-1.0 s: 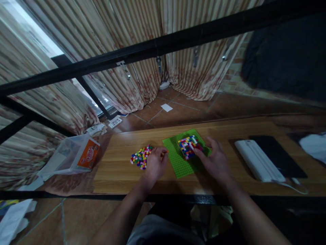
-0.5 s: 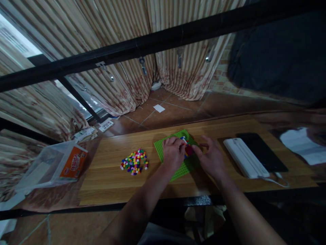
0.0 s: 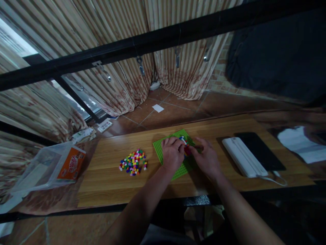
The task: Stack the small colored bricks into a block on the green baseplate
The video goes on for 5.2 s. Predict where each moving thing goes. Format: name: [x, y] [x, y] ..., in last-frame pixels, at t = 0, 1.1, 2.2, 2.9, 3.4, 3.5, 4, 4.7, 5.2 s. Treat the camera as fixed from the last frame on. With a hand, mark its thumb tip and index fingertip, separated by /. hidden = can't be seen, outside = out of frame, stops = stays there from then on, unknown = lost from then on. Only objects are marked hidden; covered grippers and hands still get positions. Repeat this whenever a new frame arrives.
left hand: [183, 145]/[185, 146] [142, 153]/[147, 147] [130, 162]/[131, 161] [182, 151]/[184, 149] [188, 145]/[187, 148] [187, 145]/[186, 148] [186, 145]/[185, 147] [187, 145]/[186, 148] [159, 159]/[163, 158]
right hand: [190, 145]/[194, 138] [191, 148]/[194, 143] [190, 148]/[193, 144] [195, 145]/[193, 143] [192, 146]/[188, 146] [191, 146]/[187, 146] [190, 144]/[187, 145] [190, 143]/[187, 146] [193, 143]/[191, 145]

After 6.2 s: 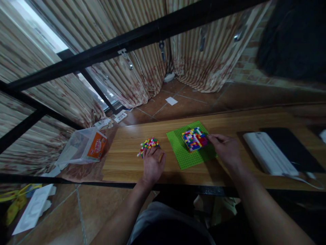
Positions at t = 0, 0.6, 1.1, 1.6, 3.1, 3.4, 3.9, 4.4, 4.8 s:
left hand: [164, 154]/[166, 155] [197, 138]/[199, 138] [201, 135]/[201, 137] [200, 136]/[199, 136] [200, 140]/[201, 140] [177, 143]/[180, 139] [157, 156]/[159, 153] [159, 152]/[161, 152] [159, 151]/[161, 151]
right hand: [208, 135]/[207, 138] [209, 134]/[205, 137] [208, 135]/[203, 137] [207, 134]/[203, 137] [203, 135]/[200, 134] [208, 133]/[204, 134] [205, 138]/[202, 139] stops

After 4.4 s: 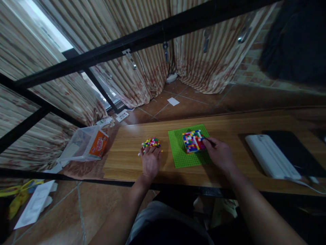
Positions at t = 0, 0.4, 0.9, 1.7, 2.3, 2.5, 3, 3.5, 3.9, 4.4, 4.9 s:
left hand: [159, 152]/[162, 152] [159, 151]/[162, 151] [190, 139]/[193, 139] [196, 138]/[197, 139] [196, 139]/[197, 139] [196, 138]/[197, 139] [196, 138]/[198, 139] [195, 138]/[196, 139] [196, 137]/[197, 140] [197, 143]/[198, 141] [194, 147]/[194, 140]
right hand: [204, 140]/[201, 140] [204, 139]/[200, 140] [204, 139]/[200, 139] [203, 139]/[199, 139] [204, 139]/[199, 139] [203, 139]/[199, 139] [203, 139]/[199, 139] [203, 139]/[199, 139] [203, 139]/[199, 139] [203, 139]/[199, 139] [311, 144]/[313, 142]

